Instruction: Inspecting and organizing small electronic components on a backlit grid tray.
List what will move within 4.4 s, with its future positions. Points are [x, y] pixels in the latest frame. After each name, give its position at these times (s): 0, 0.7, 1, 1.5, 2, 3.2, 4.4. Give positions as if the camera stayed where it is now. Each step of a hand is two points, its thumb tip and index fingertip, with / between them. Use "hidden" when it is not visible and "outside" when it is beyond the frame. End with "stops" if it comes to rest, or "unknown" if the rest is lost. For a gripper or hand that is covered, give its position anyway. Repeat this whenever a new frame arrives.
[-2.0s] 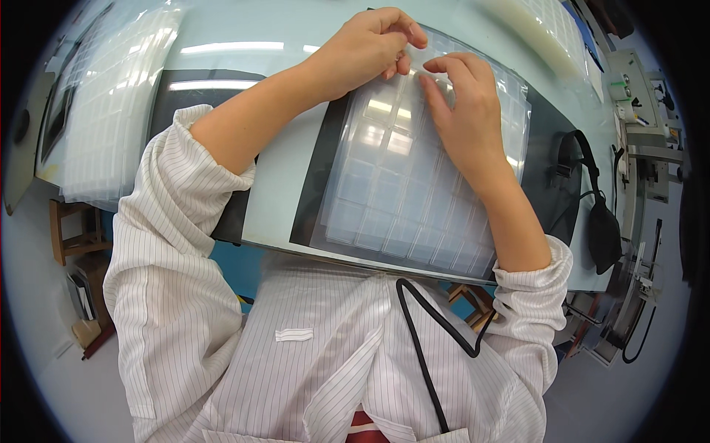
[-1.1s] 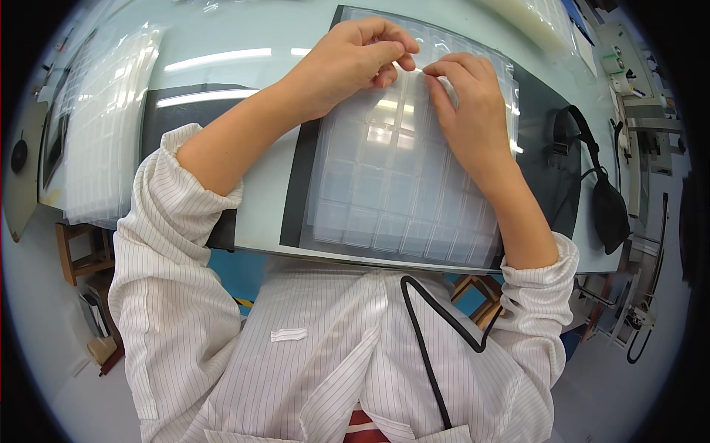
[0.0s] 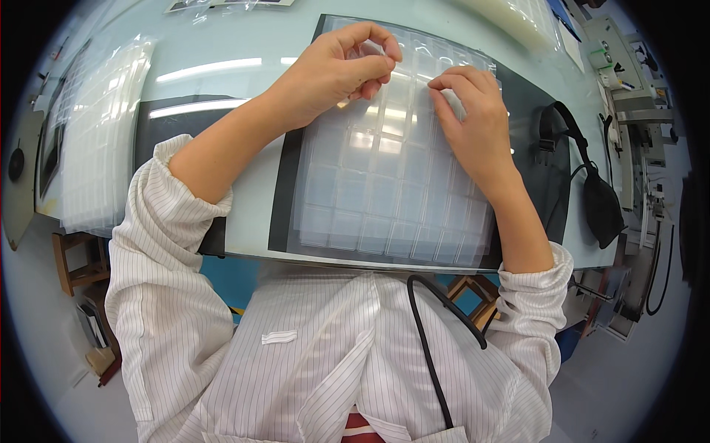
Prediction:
bunch of small clear plastic film pieces: [364, 53] [406, 91] [395, 65] [391, 91] [395, 69] [440, 77] [435, 76]
left hand: [397, 61]/[398, 62] [443, 66]/[438, 90] [429, 67]/[428, 76] [432, 74]/[417, 81] [430, 87]/[426, 77] [475, 88]/[470, 94] [449, 88]/[461, 88]
right hand: [435, 95]/[437, 88] [444, 77]/[445, 73] [468, 100]/[467, 90] [454, 101]/[456, 92] [453, 101]/[455, 94] [482, 104]/[484, 96] [473, 111]/[473, 102]

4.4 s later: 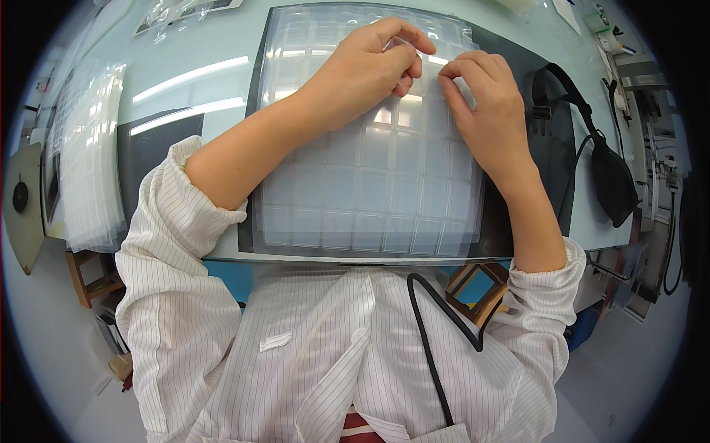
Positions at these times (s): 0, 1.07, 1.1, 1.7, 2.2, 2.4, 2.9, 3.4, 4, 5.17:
bunch of small clear plastic film pieces: [396, 48] [399, 47] [399, 47] [401, 51] [401, 47] [400, 47] [405, 53] [420, 79] [408, 84] [389, 55]
left hand: [412, 58]/[430, 56] [429, 61]/[433, 63] [427, 61]/[433, 64] [443, 66]/[435, 66] [435, 58]/[438, 63] [435, 58]/[438, 65] [445, 55]/[426, 78] [461, 103]/[450, 112] [429, 69]/[439, 83] [392, 44]/[418, 46]
right hand: [448, 81]/[447, 70] [472, 85]/[472, 76] [471, 85]/[471, 76] [471, 81]/[473, 71] [472, 124]/[472, 113] [473, 118]/[476, 106] [472, 119]/[475, 109] [481, 145]/[484, 136] [474, 159]/[476, 148] [450, 113]/[451, 104]

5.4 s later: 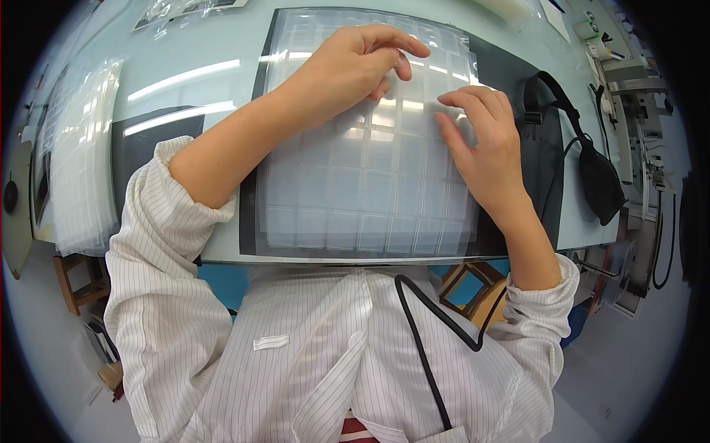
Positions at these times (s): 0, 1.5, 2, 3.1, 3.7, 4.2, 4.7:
bunch of small clear plastic film pieces: [392, 62] [393, 55] [363, 28] [367, 31] [368, 32] [357, 42] [299, 51]
left hand: [397, 56]/[425, 56] [434, 84]/[424, 78] [383, 40]/[394, 43] [388, 44]/[398, 50] [410, 45]/[408, 54] [400, 28]/[396, 45] [311, 50]/[321, 46]
right hand: [447, 118]/[449, 107] [435, 74]/[435, 69] [397, 102]/[398, 91] [397, 106]/[398, 93] [403, 93]/[408, 83] [397, 71]/[402, 59] [368, 97]/[367, 89]

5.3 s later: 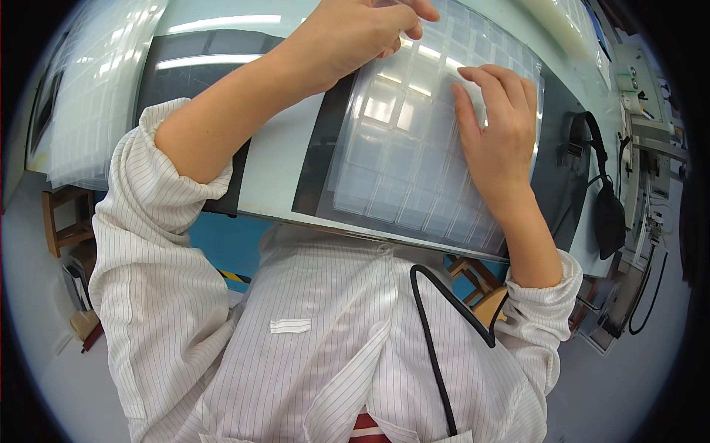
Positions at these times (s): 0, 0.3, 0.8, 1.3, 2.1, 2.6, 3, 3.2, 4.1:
bunch of small clear plastic film pieces: [397, 24] [395, 21] [394, 19] [400, 10] hidden hidden [393, 49] [392, 18] [391, 9]
left hand: [413, 20]/[424, 21] [414, 23]/[427, 22] [416, 29]/[430, 26] [437, 19]/[429, 34] outside/[412, 4] outside/[400, 13] [451, 27]/[429, 42] [441, 16]/[421, 38] [409, 1]/[402, 9]
right hand: [459, 89]/[462, 79] [461, 89]/[463, 75] [465, 86]/[468, 76] [470, 87]/[473, 77] [437, 74]/[438, 64] [436, 78]/[437, 69] [464, 46]/[467, 43] [439, 40]/[441, 35] [410, 67]/[411, 59]

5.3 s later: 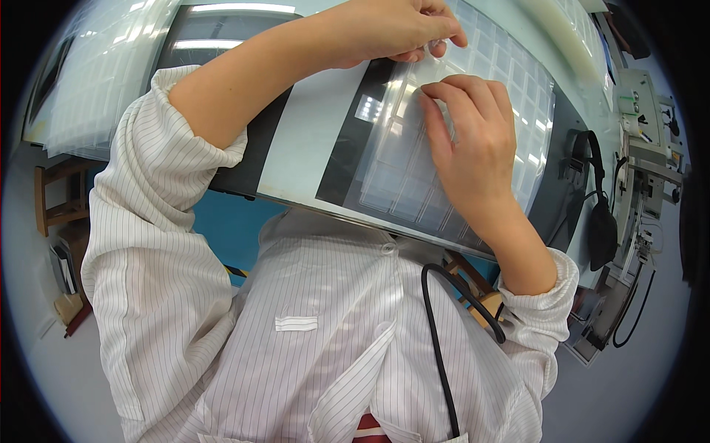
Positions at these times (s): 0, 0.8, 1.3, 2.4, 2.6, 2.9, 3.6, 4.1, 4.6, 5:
bunch of small clear plastic film pieces: [434, 42] [448, 67] [444, 61] [456, 75] [444, 78] [436, 75] [485, 80] [468, 83] [477, 86] [497, 93]
left hand: [458, 29]/[454, 49] [479, 55]/[460, 74] [471, 54]/[458, 72] [488, 81]/[489, 82] [462, 78]/[469, 85] [460, 80]/[462, 84] [521, 106]/[502, 109] [497, 86]/[487, 95] [498, 93]/[493, 98] [506, 94]/[503, 99]
right hand: [429, 100]/[432, 92] [478, 98]/[481, 90] [453, 119]/[457, 107] [476, 128]/[481, 115] [462, 138]/[467, 128] [454, 133]/[459, 128] [511, 120]/[516, 111] [486, 146]/[493, 141] [491, 143]/[495, 136] [493, 139]/[498, 134]

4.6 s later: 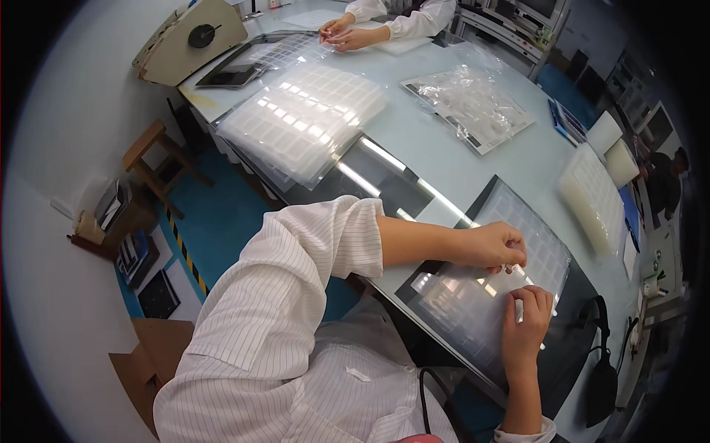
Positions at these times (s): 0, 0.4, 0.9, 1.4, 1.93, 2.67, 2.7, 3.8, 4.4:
bunch of small clear plastic film pieces: [510, 257] [523, 264] [518, 267] [514, 263] [515, 268] [525, 270] [526, 267] [525, 278] [526, 287]
left hand: [522, 261]/[519, 267] [529, 264]/[527, 269] [532, 293]/[517, 293] [524, 273]/[525, 278] [530, 288]/[522, 287] [535, 299]/[527, 296] [537, 295]/[528, 294] [533, 291]/[533, 296] [537, 316]/[531, 314]
right hand: [512, 300]/[515, 295] [514, 297]/[518, 293] [531, 288]/[532, 287] [516, 311]/[522, 304] [518, 308]/[524, 304] [541, 312]/[544, 304] [542, 314]/[544, 305] [527, 322]/[532, 316] [544, 320]/[547, 316]

